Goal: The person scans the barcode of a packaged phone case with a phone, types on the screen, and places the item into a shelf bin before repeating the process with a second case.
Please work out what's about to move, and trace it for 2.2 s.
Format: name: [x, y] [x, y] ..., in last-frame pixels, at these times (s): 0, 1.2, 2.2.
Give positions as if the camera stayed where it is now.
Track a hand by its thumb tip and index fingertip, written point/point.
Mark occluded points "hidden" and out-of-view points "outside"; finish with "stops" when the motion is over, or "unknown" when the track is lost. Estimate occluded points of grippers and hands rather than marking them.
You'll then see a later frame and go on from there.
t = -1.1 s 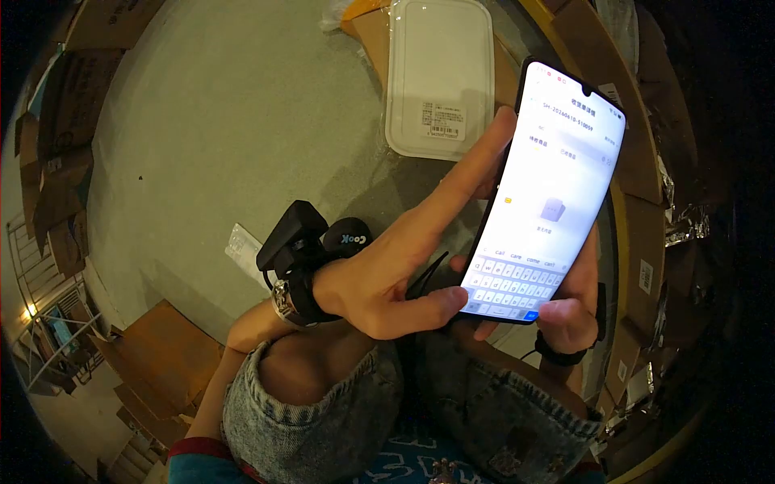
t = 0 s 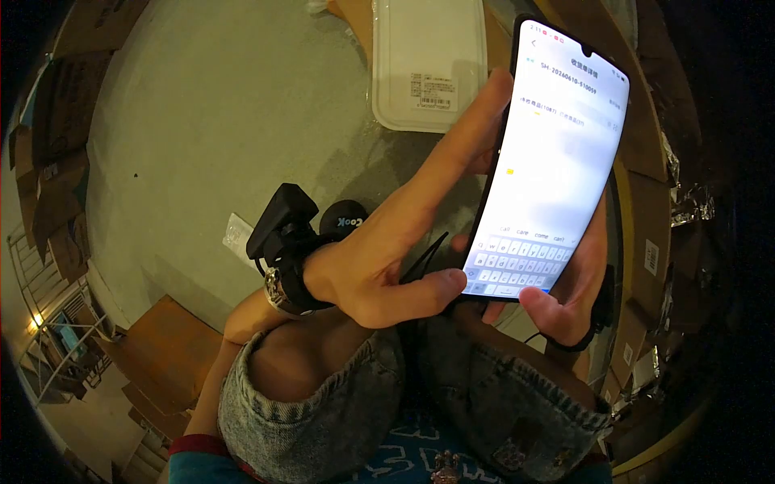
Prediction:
black smartphone: [552, 163] [523, 108] [520, 117]
left hand: [460, 274]/[494, 87] [451, 205]/[460, 47] unknown
right hand: [540, 281]/[560, 140] [533, 224]/[543, 119] [528, 211]/[532, 115]

